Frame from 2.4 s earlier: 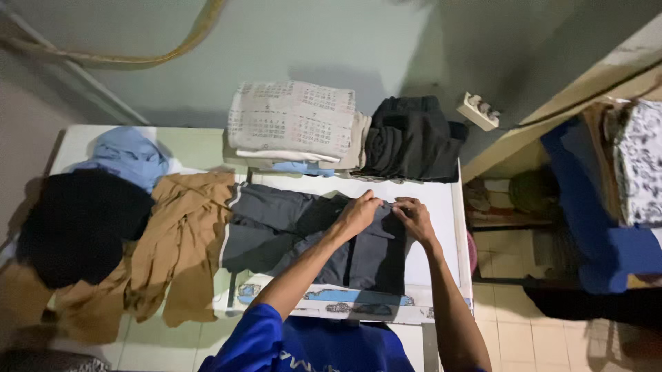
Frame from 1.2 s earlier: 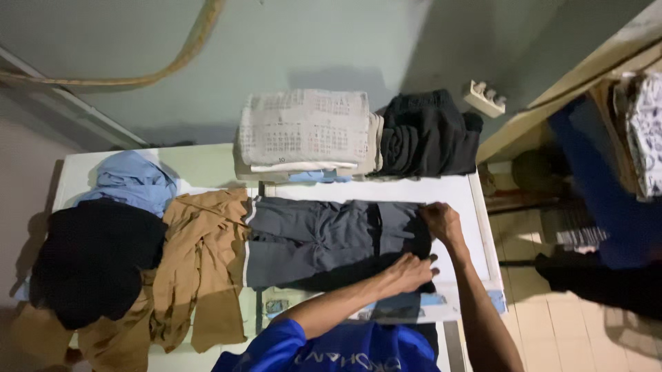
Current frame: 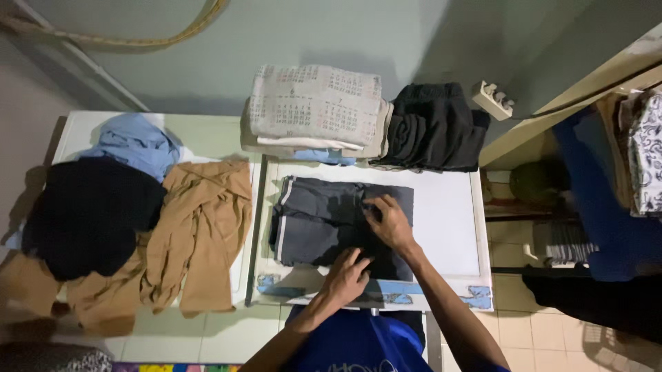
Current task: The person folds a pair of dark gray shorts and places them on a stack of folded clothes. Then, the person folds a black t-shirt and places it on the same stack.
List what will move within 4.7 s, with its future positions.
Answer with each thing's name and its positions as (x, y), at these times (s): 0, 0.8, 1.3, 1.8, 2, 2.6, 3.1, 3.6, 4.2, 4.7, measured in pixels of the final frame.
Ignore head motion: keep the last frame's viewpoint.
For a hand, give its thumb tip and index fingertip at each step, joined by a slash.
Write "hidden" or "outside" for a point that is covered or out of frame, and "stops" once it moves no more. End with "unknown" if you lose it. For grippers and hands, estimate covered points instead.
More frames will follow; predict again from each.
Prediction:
dark gray shorts: (343, 225) (366, 234) (406, 236) (405, 236) (407, 234) (397, 224) (399, 224) (395, 226) (403, 223) (401, 221)
left hand: (367, 271)/(372, 256) (390, 274)/(372, 237) (400, 274)/(405, 236) (412, 274)/(396, 228) (402, 269)/(397, 224) (377, 245)/(388, 210) (365, 245)/(362, 229) (371, 232)/(369, 225) (381, 276)/(387, 242) (360, 270)/(370, 253)
right hand: (366, 211)/(368, 199) (388, 224)/(389, 204) (422, 251)/(442, 228) (416, 258)/(418, 225) (411, 257)/(421, 225) (392, 236)/(412, 213) (403, 239)/(415, 223) (417, 247)/(426, 242) (401, 268)/(408, 242) (413, 284)/(414, 259)

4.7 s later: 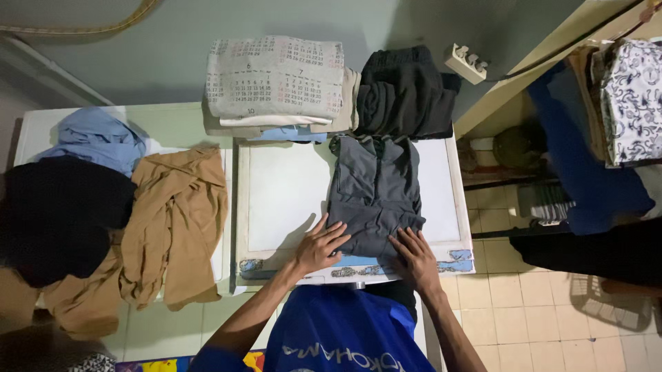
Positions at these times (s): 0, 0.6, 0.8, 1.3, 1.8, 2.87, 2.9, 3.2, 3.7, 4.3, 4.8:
dark gray shorts: (375, 200) (371, 201) (369, 208) (362, 208) (361, 208) (358, 207) (358, 206) (362, 205) (360, 205) (355, 194) (356, 195)
left hand: (341, 253)/(349, 235) (339, 249)/(342, 229) (338, 256)/(337, 239) (331, 224)/(319, 201) (329, 219)/(325, 199) (333, 213)/(330, 207) (332, 212)/(329, 206) (356, 244)/(357, 220) (323, 245)/(328, 227) (320, 169)/(315, 165) (317, 168)/(315, 170)
right hand: (393, 260)/(391, 235) (400, 259)/(399, 238) (411, 265)/(407, 246) (405, 223)/(407, 218) (396, 220)/(410, 206) (392, 221)/(401, 209) (393, 221)/(403, 210) (378, 242)/(381, 218) (403, 247)/(399, 233) (392, 179)/(397, 179) (393, 180)/(397, 180)

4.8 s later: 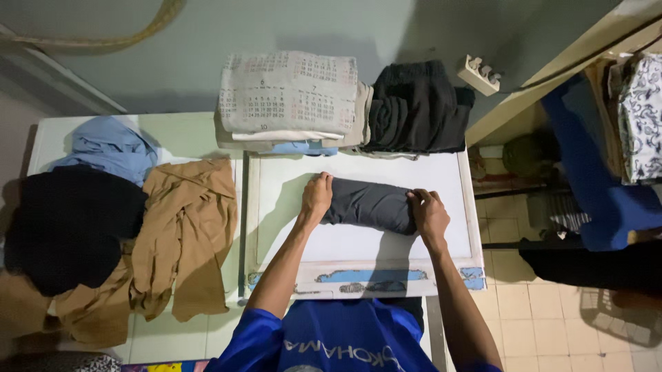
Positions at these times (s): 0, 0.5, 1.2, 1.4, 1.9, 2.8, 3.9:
dark gray shorts: (370, 205) (371, 200) (370, 205) (369, 206) (376, 214) (381, 229) (366, 229)
left hand: (331, 175)/(329, 177) (364, 195)/(360, 178) (354, 196)/(343, 181) (348, 202)/(327, 178) (342, 212)/(327, 202) (349, 232)/(334, 220) (328, 236)/(314, 222)
right hand: (410, 192)/(414, 192) (383, 195)/(391, 180) (386, 201)/(401, 183) (389, 206)/(410, 185) (405, 220)/(434, 209) (412, 230)/(416, 223) (408, 232)/(406, 223)

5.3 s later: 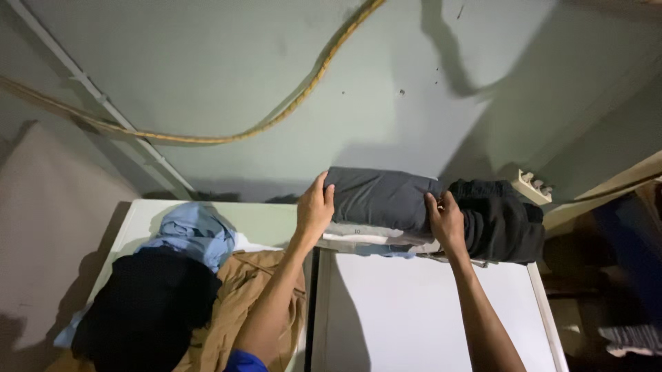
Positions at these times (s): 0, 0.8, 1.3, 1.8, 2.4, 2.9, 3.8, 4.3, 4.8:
dark gray shorts: (382, 198) (390, 202) (388, 204) (390, 208) (395, 205) (392, 205) (379, 199) stops
left hand: (332, 185)/(325, 171) (376, 167)/(368, 172) (372, 170)/(366, 174) (370, 171)/(362, 179) (374, 171)/(369, 175) (374, 171)/(369, 172) (350, 296)/(354, 294) (330, 365)/(334, 356) outside
right hand: (428, 196)/(438, 200) (424, 179)/(427, 179) (423, 179)/(421, 176) (423, 183)/(423, 182) (425, 180)/(426, 182) (424, 183)/(422, 181) (427, 269)/(414, 268) (404, 342)/(391, 339) outside/(330, 367)

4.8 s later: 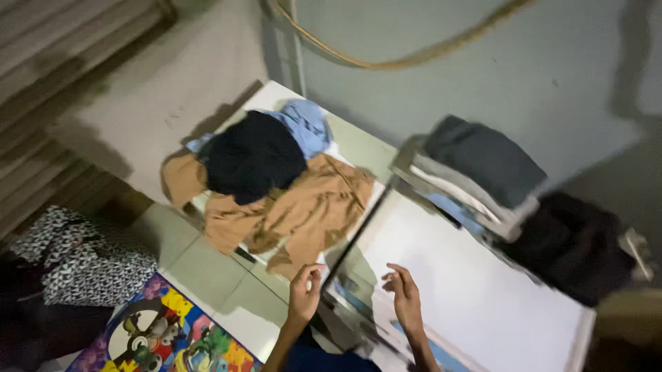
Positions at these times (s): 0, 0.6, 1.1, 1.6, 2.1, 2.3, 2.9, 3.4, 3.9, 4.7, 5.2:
black t-shirt: (252, 157) (252, 157) (260, 175) (305, 187) (407, 267) (432, 291) (461, 307) (463, 308) (478, 311) (472, 308) (470, 313)
left hand: (320, 271)/(323, 267) (257, 205)/(256, 192) (247, 171)/(244, 165) (276, 175)/(278, 157) (372, 254)/(366, 247) (394, 262)/(390, 264) (454, 285)/(460, 259) (455, 291)/(472, 276) (463, 308)/(473, 275) (480, 327)/(484, 295) (453, 288)/(437, 297)
right hand: (395, 275)/(388, 268) (309, 200)/(307, 193) (280, 172)/(284, 165) (324, 186)/(330, 177) (427, 254)/(410, 240) (486, 294)/(461, 274) (539, 342)/(569, 344) (509, 321)/(511, 322) (600, 329)/(607, 325) (557, 321)/(556, 320) (512, 323)/(527, 310)

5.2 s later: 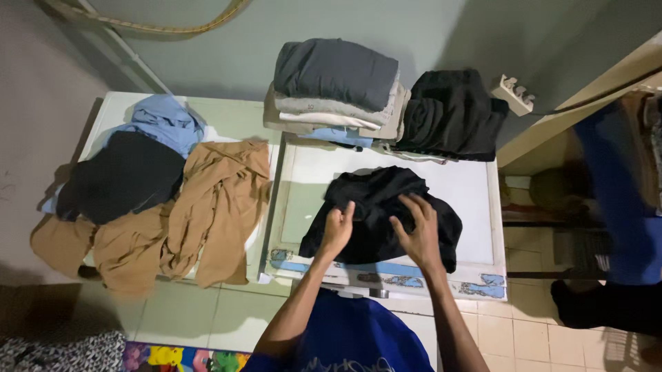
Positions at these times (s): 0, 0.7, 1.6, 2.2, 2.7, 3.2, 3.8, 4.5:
black t-shirt: (380, 219) (372, 225) (353, 219) (360, 221) (365, 219) (360, 218) (354, 220) (370, 226)
left hand: (354, 207)/(348, 221) (358, 210)/(336, 195) (346, 210)/(342, 185) (349, 217)/(349, 208) (362, 227)/(357, 217) (363, 224)/(354, 211) (322, 198)/(319, 194) (350, 194)/(344, 186)
right hand: (393, 219)/(401, 200) (385, 241)/(388, 222) (380, 226)/(380, 215) (392, 234)/(398, 226) (397, 224)/(406, 195) (378, 220)/(385, 194) (386, 220)/(396, 212) (401, 232)/(410, 211)

